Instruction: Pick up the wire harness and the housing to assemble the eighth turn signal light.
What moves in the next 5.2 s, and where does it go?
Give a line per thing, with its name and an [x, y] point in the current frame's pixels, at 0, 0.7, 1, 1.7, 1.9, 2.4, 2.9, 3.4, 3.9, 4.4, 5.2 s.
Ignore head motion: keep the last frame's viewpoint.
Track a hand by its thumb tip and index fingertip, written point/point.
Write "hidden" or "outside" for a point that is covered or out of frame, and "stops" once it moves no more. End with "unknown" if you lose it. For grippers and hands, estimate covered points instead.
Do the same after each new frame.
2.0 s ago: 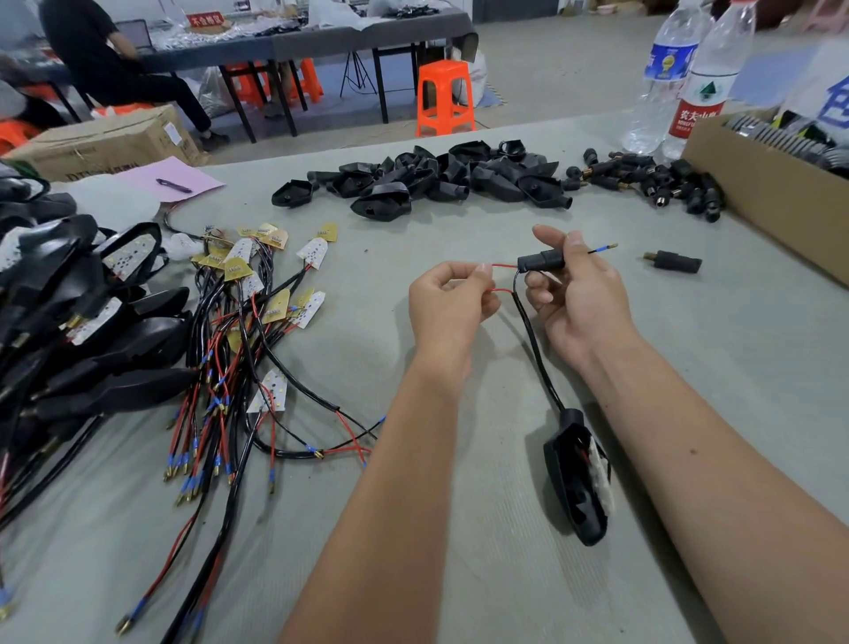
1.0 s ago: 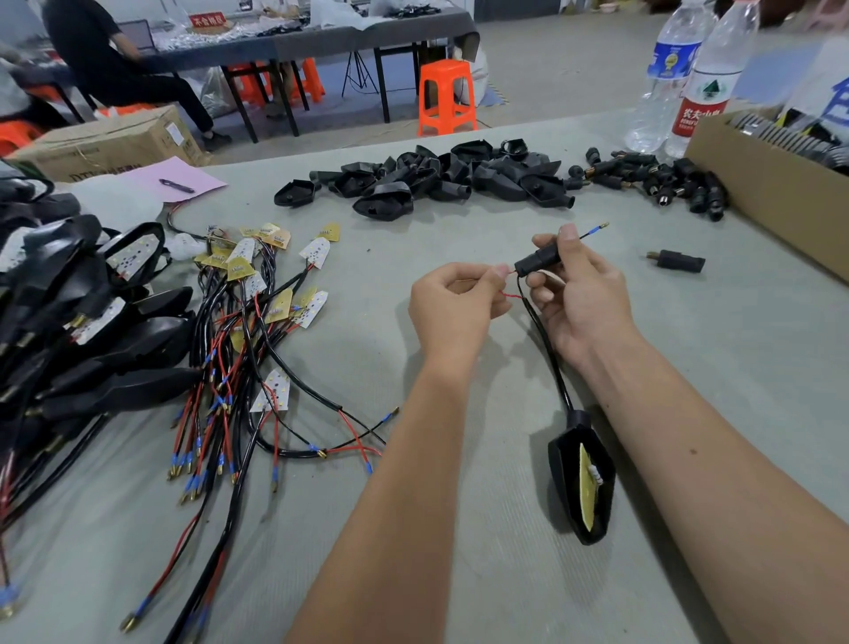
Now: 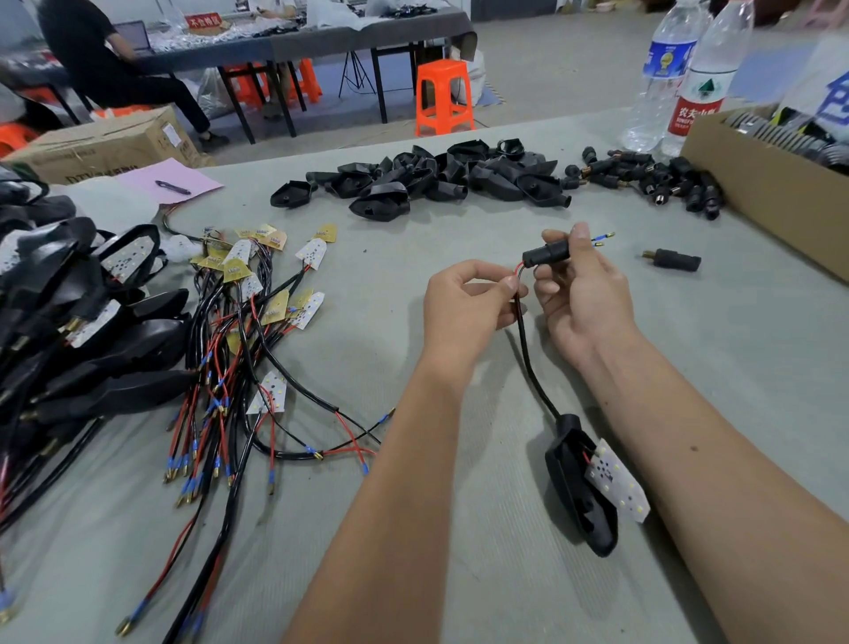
black turn signal housing with wired LED board: [584, 487] [570, 488] [567, 490] [453, 461] [454, 455] [459, 440] [460, 459] [461, 456] [462, 402] [454, 399] [459, 352]
black rubber stem with threaded tip: [547, 254] [527, 269] [548, 274] [539, 274] [535, 272] [509, 265] [513, 274] [504, 280] [526, 279] [506, 283] [521, 283]
left hand: [509, 282]/[514, 283] [506, 283]/[507, 282] [527, 311]/[519, 300] [500, 309]/[510, 305] [492, 301]/[504, 292] [485, 295]/[487, 284] [502, 294]/[498, 288] [505, 309]/[486, 292] [499, 316]/[493, 307] [496, 303]/[493, 298] [501, 327]/[489, 310]
right hand: [573, 228]/[543, 242] [556, 230]/[514, 254] [593, 224]/[552, 245] [557, 237]/[548, 251] [558, 237]/[550, 257] [542, 236]/[536, 250] [548, 240]/[532, 262] [528, 249]/[526, 265] [591, 245]/[580, 257] [537, 251]/[542, 250] [585, 237]/[575, 243]

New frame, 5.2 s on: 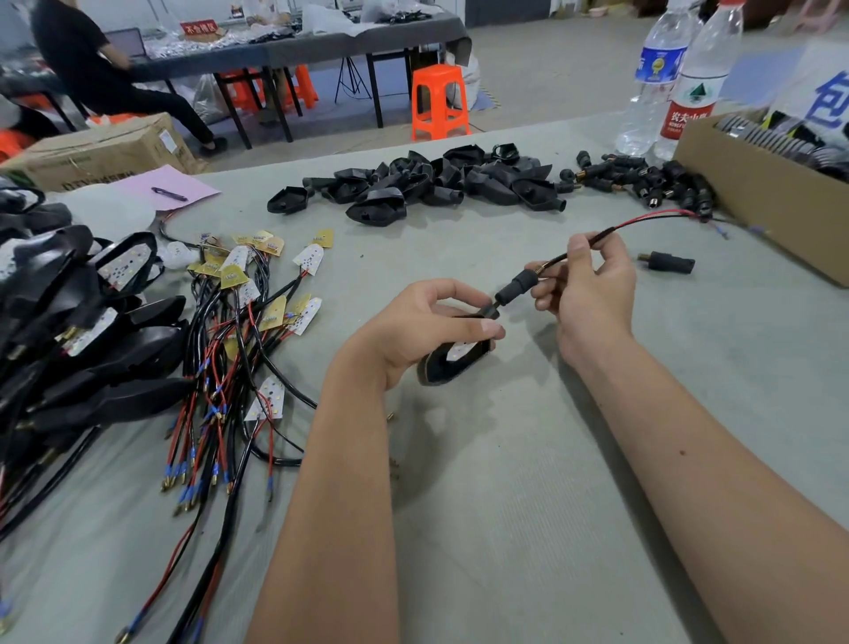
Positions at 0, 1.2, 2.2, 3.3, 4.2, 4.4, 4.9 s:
black turn signal housing with wired LED board: [456, 356] [439, 313] [465, 289] [458, 278] [443, 279] [429, 279] [399, 236]
black rubber stem with threaded tip: [517, 287] [486, 282] [516, 271] [512, 264] [494, 266] [478, 270] [432, 268]
left hand: [498, 331]/[486, 314] [475, 316]/[467, 290] [443, 298]/[430, 289] [438, 280]/[438, 277] [426, 285]/[424, 280] [411, 284]/[409, 280] [387, 238]/[418, 260]
right hand: [580, 241]/[571, 247] [500, 269]/[503, 272] [536, 254]/[544, 261] [529, 250]/[538, 258] [562, 232]/[516, 275] [557, 231]/[531, 286] [435, 282]/[437, 281]

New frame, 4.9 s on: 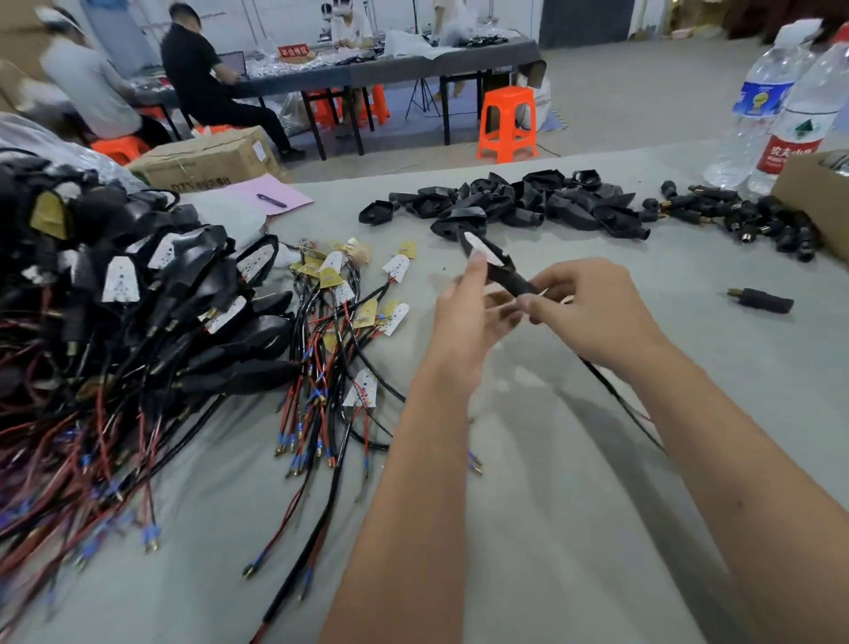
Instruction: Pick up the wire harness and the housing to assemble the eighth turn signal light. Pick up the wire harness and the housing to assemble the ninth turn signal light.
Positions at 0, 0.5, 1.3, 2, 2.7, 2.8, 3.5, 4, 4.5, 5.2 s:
black turn signal housing with wired LED board: [486, 254] [255, 210] [227, 237] stops
black rubber stem with threaded tip: [519, 285] [252, 258] [211, 279] stops
black plastic turn signal housing: [621, 223] [621, 223] [621, 223] [621, 223] [625, 219] [621, 222] [630, 231] [559, 268] [474, 299] [512, 311]
red and black wire harness with LED board: hidden hidden hidden [545, 340] [689, 401] [684, 396] [716, 390] [632, 323] [561, 351] [609, 279]
red and black wire harness with LED board: hidden hidden hidden [520, 329] [679, 334] [674, 325] stops
left hand: [480, 255]/[504, 277] [217, 312]/[233, 330] [277, 302]/[282, 293] [491, 287]/[500, 313] [628, 251]/[622, 222] [631, 250]/[612, 226] [655, 232]/[629, 244] [578, 277]/[562, 290] [478, 330]/[472, 328] [509, 347]/[489, 315]
right hand: [520, 299]/[522, 298] [227, 263]/[262, 246] [327, 326]/[364, 344] [530, 249]/[558, 282] [645, 298]/[682, 307] [660, 304]/[673, 300] [721, 260]/[703, 281] [678, 248]/[665, 253] [543, 348]/[571, 346] [557, 307]/[568, 295]

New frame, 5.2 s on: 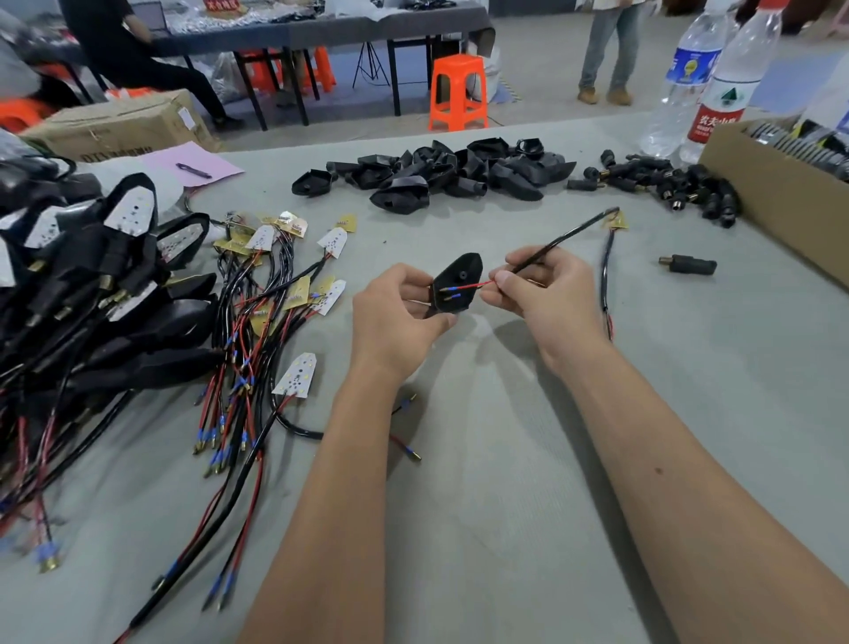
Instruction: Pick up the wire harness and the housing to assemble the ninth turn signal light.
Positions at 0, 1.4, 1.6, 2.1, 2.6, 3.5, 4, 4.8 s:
black plastic turn signal housing: [455, 284] [470, 311] [476, 305] [510, 283] [578, 265] [517, 268] [495, 286] [493, 296]
red and black wire harness with LED board: [550, 247] [547, 264] [541, 241] [541, 235] [496, 274] [452, 311] [429, 312] [423, 310]
left hand: [453, 321]/[432, 288] [437, 345]/[423, 318] [446, 328]/[430, 307] [476, 309]/[461, 295] [379, 338]/[377, 316] [493, 297]/[493, 289] [461, 310]/[462, 295] [465, 312]/[470, 297]
right hand: [500, 278]/[511, 265] [525, 262]/[528, 278] [514, 248]/[512, 260] [510, 242]/[487, 272] [574, 241]/[568, 247] [521, 252]/[509, 248] [521, 263]/[518, 246] [508, 289]/[518, 275]

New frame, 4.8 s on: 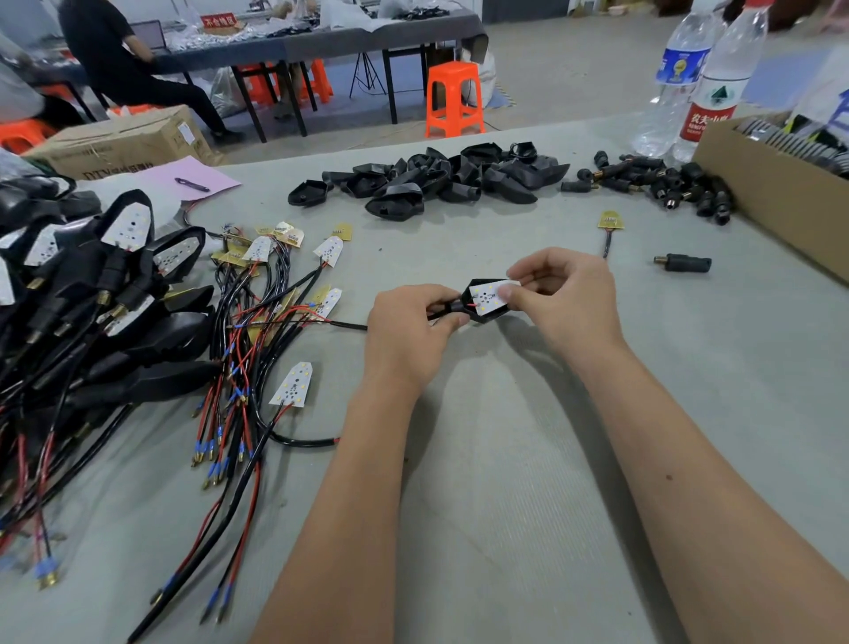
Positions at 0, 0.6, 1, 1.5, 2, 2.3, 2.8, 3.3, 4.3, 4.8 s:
black rubber stem with threaded tip: [686, 263] [686, 263] [686, 263] [686, 263] [686, 263] [679, 261] [620, 234] [534, 262] [519, 264] [522, 257]
black plastic turn signal housing: [487, 300] [497, 293] [528, 278] [512, 343] [505, 404] [498, 414] [499, 434] [517, 481] [514, 488] [508, 493]
red and black wire harness with LED board: [418, 316] [425, 313] [426, 300] [438, 323] [484, 319] [503, 320] [474, 326] [437, 372] [457, 365] [474, 360]
left hand: [460, 317]/[465, 302] [459, 310]/[463, 286] [419, 283]/[436, 303] [431, 256]/[446, 265] [511, 277]/[532, 268] [558, 261]/[535, 250] [511, 239]/[517, 241] [486, 276]/[485, 289] [487, 278]/[481, 271] [491, 281]/[466, 272]
right hand: [502, 293]/[512, 279] [505, 291]/[503, 278] [537, 280]/[540, 267] [520, 338]/[534, 329] [544, 286]/[578, 305] [669, 273]/[673, 243] [617, 229]/[618, 213] [542, 255]/[545, 252] [517, 263]/[525, 255] [534, 248]/[527, 245]

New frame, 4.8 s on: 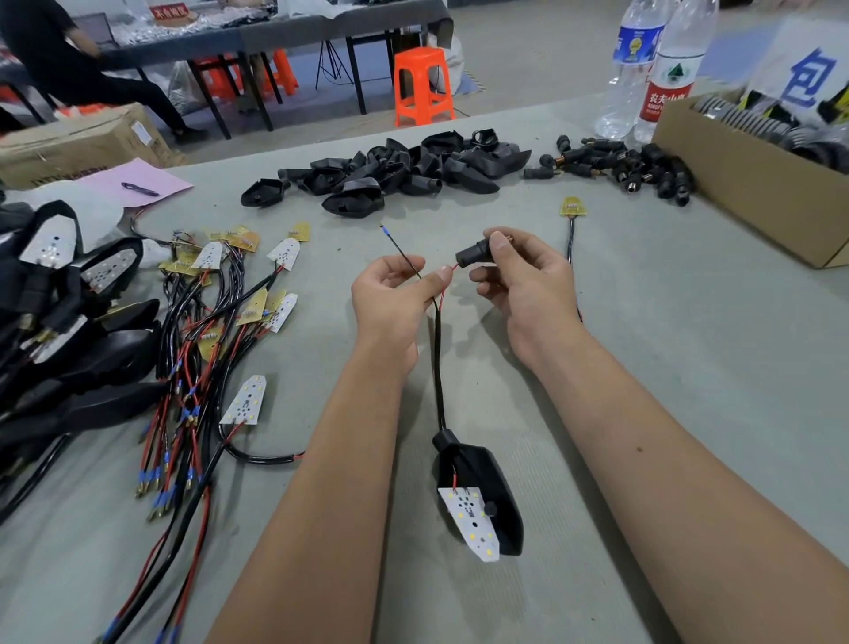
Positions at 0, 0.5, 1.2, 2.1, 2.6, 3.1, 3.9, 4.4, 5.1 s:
black rubber stem with threaded tip: [478, 252] [488, 256] [508, 252] [499, 254] [491, 252] [489, 255] [502, 249] [507, 247] [493, 259]
black plastic turn signal housing: [478, 495] [478, 497] [477, 503] [481, 513] [485, 516] [490, 512] [494, 504] [487, 485] [478, 478]
red and black wire harness with LED board: [438, 361] [445, 361] [488, 360] [491, 365] [495, 365] [487, 363] [460, 366] [455, 361] [428, 354]
left hand: [450, 278]/[425, 269] [427, 252]/[427, 251] [455, 265]/[460, 270] [471, 266]/[486, 274] [471, 264]/[460, 268] [469, 275]/[474, 272] [475, 282]/[486, 272] [477, 311]/[467, 301] [460, 290]/[463, 283]
right hand: [492, 241]/[485, 239] [493, 240]/[483, 233] [523, 235]/[514, 235] [512, 234]/[507, 241] [498, 234]/[496, 237] [497, 237]/[496, 239] [509, 231]/[511, 238] [523, 231]/[515, 236] [520, 244]/[498, 247]

